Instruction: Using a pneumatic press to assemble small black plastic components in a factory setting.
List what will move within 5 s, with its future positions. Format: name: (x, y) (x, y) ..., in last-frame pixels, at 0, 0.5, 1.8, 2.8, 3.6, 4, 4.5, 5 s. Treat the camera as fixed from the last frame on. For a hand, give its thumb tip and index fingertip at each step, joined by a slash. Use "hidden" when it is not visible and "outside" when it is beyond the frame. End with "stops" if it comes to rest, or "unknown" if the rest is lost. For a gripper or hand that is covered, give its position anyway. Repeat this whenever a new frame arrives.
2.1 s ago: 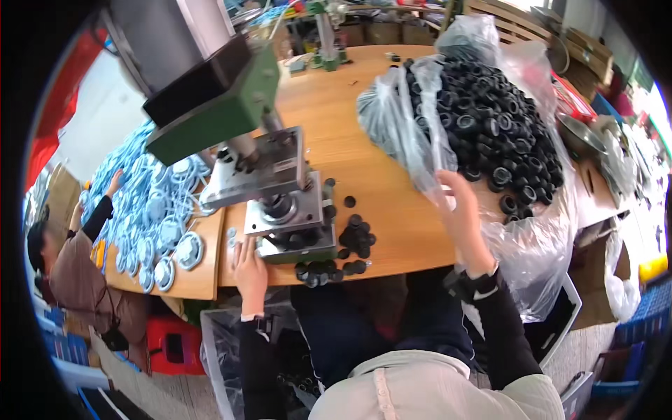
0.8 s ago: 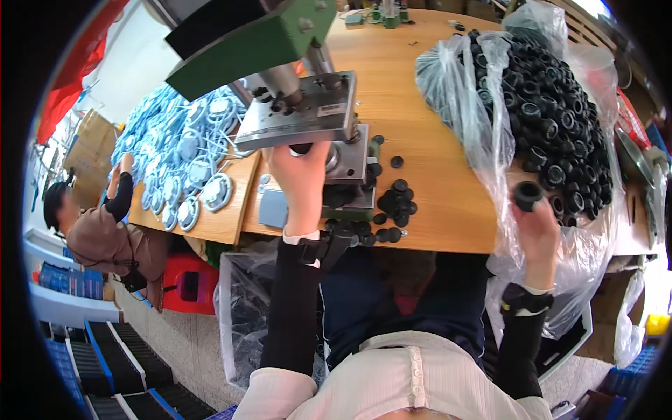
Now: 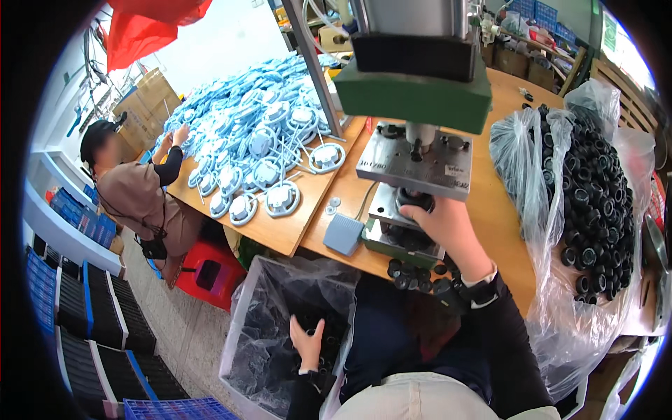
black plastic cap: (415, 201) (416, 200) hidden (306, 310) hidden hidden hidden hidden
black plastic cap: hidden hidden hidden (489, 247) (408, 202) (371, 204) (377, 212) (384, 224)
black plastic cap: hidden hidden hidden hidden hidden hidden (581, 282) (530, 246)
left hand: (319, 321)/(295, 315) (364, 241)/(367, 219) (376, 210)/(365, 186) (291, 305)/(314, 303) (342, 242)/(339, 228) (336, 235)/(338, 218) (402, 199)/(383, 176) (399, 219)/(381, 201)
right hand: (405, 210)/(417, 185) (413, 218)/(432, 189) (492, 365)/(488, 369) (493, 270)/(504, 229) (400, 211)/(412, 187) (533, 264)/(543, 248) (572, 292)/(580, 274) (522, 258)/(534, 232)

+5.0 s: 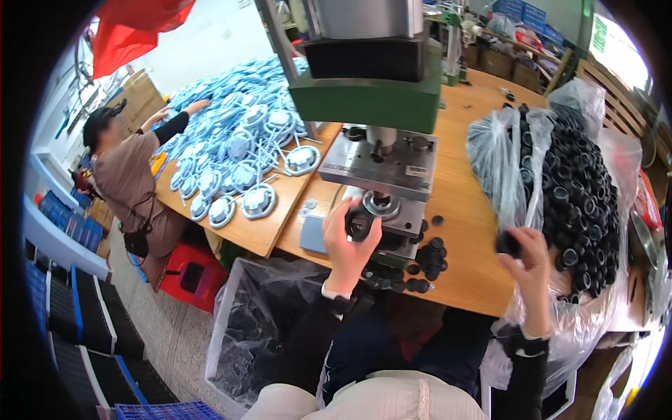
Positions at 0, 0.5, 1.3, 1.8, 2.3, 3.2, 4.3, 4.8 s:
black plastic cap: (508, 244) (392, 204) hidden hidden (326, 272) hidden hidden hidden
black plastic cap: hidden hidden (542, 240) (542, 237) (453, 220) (392, 204) (363, 197) (299, 309)
black plastic cap: hidden hidden hidden hidden hidden hidden (522, 271) (398, 209)
left hand: (373, 219)/(354, 201) (295, 325)/(278, 318) (321, 231)/(320, 213) (373, 176)/(360, 166) (340, 266)/(324, 252) (333, 236)/(333, 221) (374, 195)/(361, 189) (314, 305)/(301, 299)
right hand: (500, 256)/(512, 229) (384, 206)/(395, 180) (548, 254)/(558, 244) (534, 242)/(544, 237) (448, 237)/(464, 212) (396, 238)/(411, 201) (520, 283)/(527, 260) (394, 225)/(405, 193)

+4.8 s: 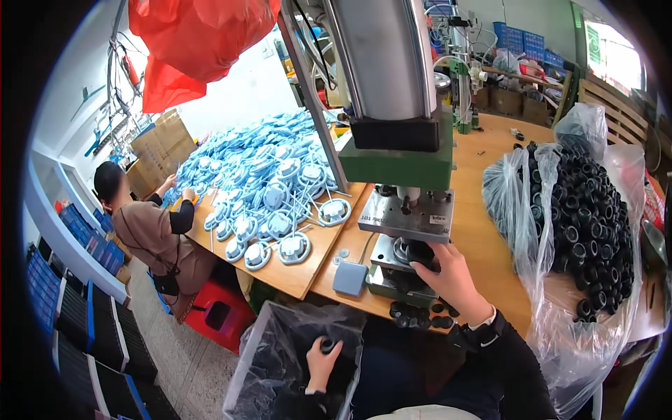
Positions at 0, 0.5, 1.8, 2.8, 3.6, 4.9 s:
black plastic cap: (419, 252) (407, 245) hidden (325, 363) hidden hidden
black plastic cap: hidden hidden (569, 292) (426, 253) (384, 245) (347, 334)
left hand: (340, 343)/(328, 338) (333, 291)/(326, 284) (372, 268)/(357, 245) (336, 360)/(324, 354) (340, 273)/(338, 259) (358, 333)/(342, 321)
right hand: (416, 266)/(425, 238) (399, 263)/(412, 231) (583, 278)/(573, 268) (413, 262)/(423, 235) (544, 288)/(554, 273) (419, 264)/(430, 240)

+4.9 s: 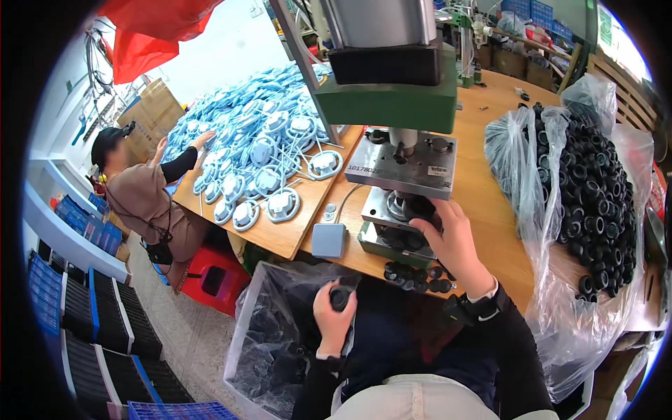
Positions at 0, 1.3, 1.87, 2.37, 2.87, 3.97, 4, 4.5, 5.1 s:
black plastic cap: (418, 208) hidden (395, 200) (318, 331) hidden hidden hidden hidden hidden
black plastic cap: hidden (580, 249) (527, 247) (428, 212) (407, 204) (393, 198) (394, 199) (331, 307) hidden
black plastic cap: hidden hidden hidden hidden hidden (599, 279) (593, 272) (421, 208) (408, 201)
left hand: (351, 297)/(334, 284) (392, 210)/(373, 188) (412, 196)/(395, 189) (332, 326)/(318, 322) (342, 252)/(332, 235) (406, 189)/(389, 180) (410, 190)/(393, 182) (345, 307)/(329, 299) (344, 239)/(336, 222)
right hand: (415, 225)/(429, 198) (570, 260)/(580, 249) (530, 261)/(537, 227) (425, 226)/(441, 195) (402, 221)/(415, 186) (596, 285)/(603, 267) (593, 282)/(600, 264) (414, 225)/(426, 195) (431, 249)/(454, 208)

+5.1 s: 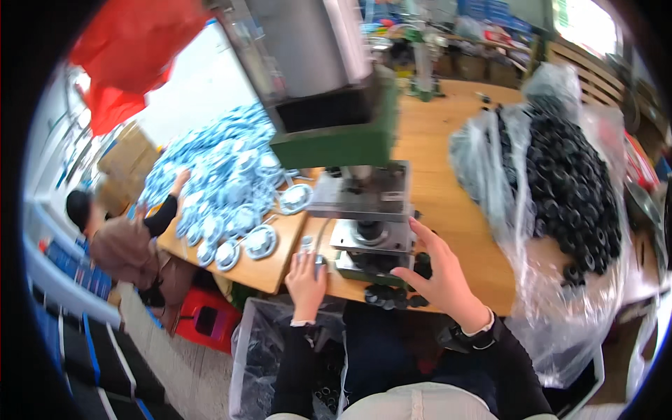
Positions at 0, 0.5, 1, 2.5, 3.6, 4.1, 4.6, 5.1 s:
black plastic cap: hidden (530, 222) (538, 241) hidden (318, 311) hidden hidden hidden
black plastic cap: hidden hidden hidden (567, 269) (427, 242) (375, 228) (334, 221) (338, 227)
left hand: (321, 269)/(310, 254) (304, 266)/(296, 253) (366, 213)/(352, 201) (306, 267)/(299, 253) (330, 303)/(318, 297) (306, 332)/(291, 326) (307, 267)/(301, 253) (330, 220)/(310, 204)
right hand: (398, 269)/(414, 226) (530, 232)/(528, 214) (536, 248)/(546, 230) (561, 273)/(573, 268) (425, 258)/(434, 222) (363, 239)/(369, 218) (522, 258)/(538, 248) (542, 261)/(559, 250)

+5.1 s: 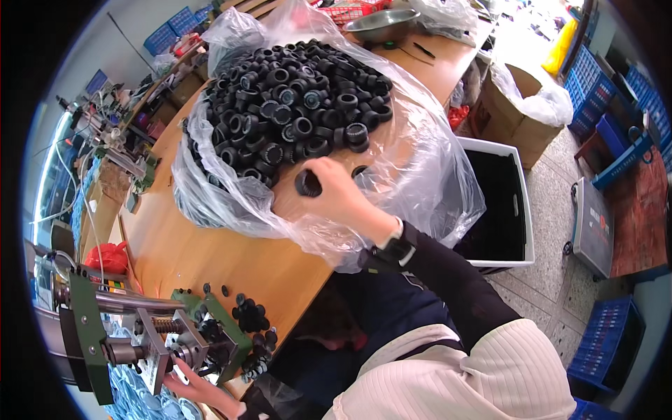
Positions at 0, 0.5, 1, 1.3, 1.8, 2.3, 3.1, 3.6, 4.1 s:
black plastic cap: (190, 350) (191, 356) outside hidden hidden hidden hidden hidden hidden
black plastic cap: (309, 183) (238, 285) (185, 345) (179, 351) (179, 351) (233, 390) (294, 419) hidden hidden
black plastic cap: hidden hidden hidden hidden (350, 130) (347, 145) (183, 346) (181, 349) hidden
left hand: (171, 365)/(157, 368) (190, 345)/(180, 350) (319, 416)/outside (260, 408)/(247, 412) (222, 381)/(208, 378) (186, 354)/(169, 355) (295, 410)/(291, 415) (228, 387)/(214, 386) (213, 385)/(203, 381)
right hand: (305, 194)/(308, 168) (247, 298)/(235, 258) (195, 353)/(176, 332) (197, 360)/(168, 334) (339, 172)/(342, 153) (344, 160)/(344, 135) (197, 355)/(176, 330) (206, 356)/(184, 329) (287, 161)/(278, 143)

